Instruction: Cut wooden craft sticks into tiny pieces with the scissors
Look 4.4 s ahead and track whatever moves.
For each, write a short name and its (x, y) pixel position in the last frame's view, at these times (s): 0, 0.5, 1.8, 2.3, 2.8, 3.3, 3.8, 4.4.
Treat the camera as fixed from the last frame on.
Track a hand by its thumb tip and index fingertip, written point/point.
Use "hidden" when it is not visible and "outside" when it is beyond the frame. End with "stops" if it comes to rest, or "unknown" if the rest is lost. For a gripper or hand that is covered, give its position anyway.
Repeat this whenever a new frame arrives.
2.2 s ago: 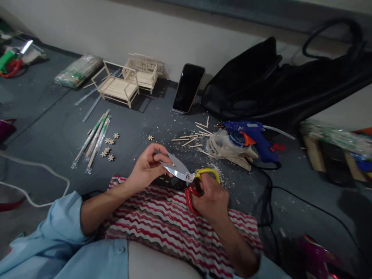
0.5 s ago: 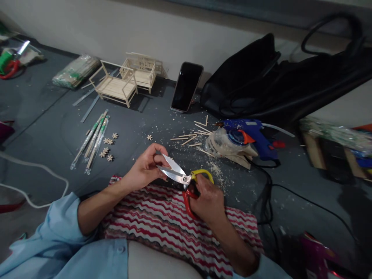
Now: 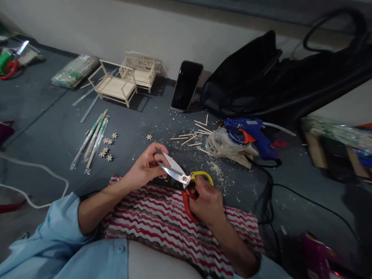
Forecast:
scissors with red and yellow handles: (186, 180) (198, 173) (196, 168) (195, 168) (194, 170) (189, 176) (188, 178) (188, 179)
left hand: (170, 169)/(165, 154) (170, 164)/(166, 154) (142, 151)/(146, 152) (158, 156)/(158, 157) (161, 156)/(163, 157) (172, 162)/(172, 161) (173, 167)/(173, 167) (174, 169)/(174, 168)
right hand: (192, 189)/(190, 182) (201, 182)/(198, 180) (195, 177)/(196, 176) (193, 177)/(195, 175) (195, 179)/(197, 179) (191, 184)/(196, 186) (189, 185)/(191, 179) (190, 187)/(191, 178)

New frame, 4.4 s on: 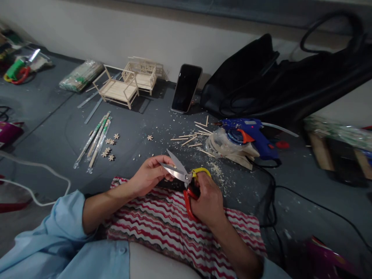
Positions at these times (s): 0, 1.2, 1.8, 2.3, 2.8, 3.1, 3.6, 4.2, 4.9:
scissors with red and yellow handles: (188, 179) (191, 177) (188, 178) (187, 179) (188, 179) (189, 178) (197, 173) stops
left hand: (173, 168)/(173, 167) (171, 163)/(170, 162) (174, 166)/(170, 167) (172, 167)/(171, 166) (174, 167)/(172, 165) (174, 164)/(170, 165) (170, 157)/(170, 160) (135, 150)/(137, 153) (131, 150)/(138, 151)
right hand: (189, 188)/(191, 178) (193, 186)/(195, 184) (189, 187)/(192, 182) (189, 189)/(192, 185) (190, 190)/(190, 184) (193, 187)/(193, 186) (200, 182)/(197, 180) (197, 182)/(196, 180) (194, 180)/(195, 178)

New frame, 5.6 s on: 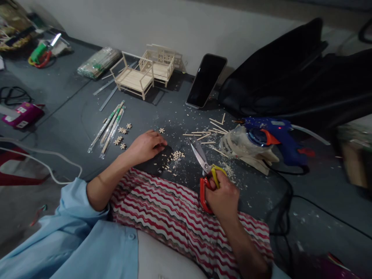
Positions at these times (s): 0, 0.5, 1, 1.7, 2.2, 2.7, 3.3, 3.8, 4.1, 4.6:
scissors with red and yellow handles: (208, 169) (207, 168) (206, 169) (200, 172) (199, 174) (199, 174) (207, 171) (200, 173) stops
left hand: (163, 146)/(165, 146) (170, 147)/(173, 146) (176, 153)/(176, 153) (184, 156)/(183, 153) (185, 158)/(182, 157) (183, 160)/(181, 159) (183, 153)/(182, 155) (184, 154)/(181, 158) (185, 158)/(180, 160) (185, 159)/(180, 161)

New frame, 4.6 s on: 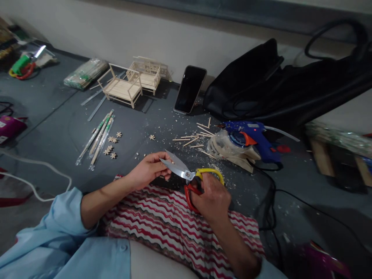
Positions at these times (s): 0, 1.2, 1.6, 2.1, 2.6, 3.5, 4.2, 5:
scissors with red and yellow handles: (189, 176) (196, 173) (189, 176) (188, 178) (196, 172) (190, 177) (190, 179) (198, 167)
left hand: (173, 163)/(169, 166) (173, 157)/(171, 160) (173, 162)/(170, 165) (173, 166)/(171, 170) (173, 161)/(172, 162) (171, 166)/(169, 163) (172, 163)/(168, 164) (135, 148)/(138, 150)
right hand: (196, 181)/(198, 184) (200, 181)/(200, 181) (193, 183)/(195, 182) (194, 184)/(195, 183) (199, 180)/(202, 184) (196, 182)/(197, 185) (195, 184)/(196, 185) (197, 176)/(199, 175)

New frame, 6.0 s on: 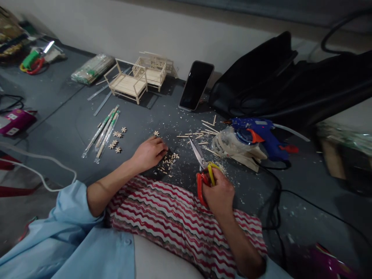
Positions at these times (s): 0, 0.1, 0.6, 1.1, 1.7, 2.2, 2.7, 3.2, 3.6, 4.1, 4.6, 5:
scissors with red and yellow handles: (204, 165) (204, 165) (202, 165) (201, 165) (199, 168) (196, 170) stops
left hand: (166, 150)/(168, 150) (169, 150)/(172, 149) (173, 155)/(174, 155) (176, 156)/(177, 156) (177, 153)/(173, 148) (176, 153)/(173, 148) (177, 154)/(170, 147) (176, 156)/(169, 143) (175, 156)/(168, 143) (177, 155)/(167, 142) (175, 152)/(169, 142) (175, 157)/(171, 143)
right hand: (200, 173)/(202, 172) (200, 173)/(202, 174) (199, 174)/(201, 173) (199, 174)/(201, 173) (200, 177)/(200, 174) (198, 179)/(198, 175) (196, 178)/(198, 175) (198, 178)/(199, 175) (199, 177)/(199, 179) (201, 177)/(201, 182) (202, 178)/(201, 179) (201, 179)/(201, 182)

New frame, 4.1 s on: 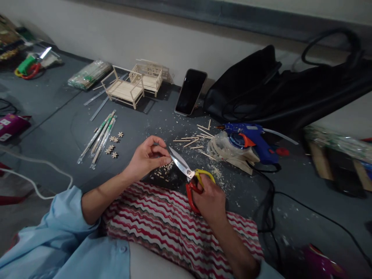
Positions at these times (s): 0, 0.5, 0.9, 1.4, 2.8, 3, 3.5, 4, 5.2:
scissors with red and yellow handles: (191, 174) (190, 175) (189, 176) (191, 175) (196, 171) (196, 172) (197, 172) (199, 173) (220, 171)
left hand: (172, 160)/(163, 146) (171, 157)/(164, 146) (171, 161)/(166, 147) (167, 158)/(166, 147) (161, 172)/(162, 174) (161, 171)/(159, 174) (167, 165)/(166, 165) (169, 161)/(167, 158) (200, 147)/(203, 147)
right hand: (196, 181)/(196, 186) (198, 181)/(197, 183) (197, 182)/(197, 186) (195, 180)/(198, 187) (197, 179)/(196, 177) (197, 179)/(197, 180) (194, 179)/(197, 181) (195, 178)/(199, 181) (206, 174)/(207, 169)

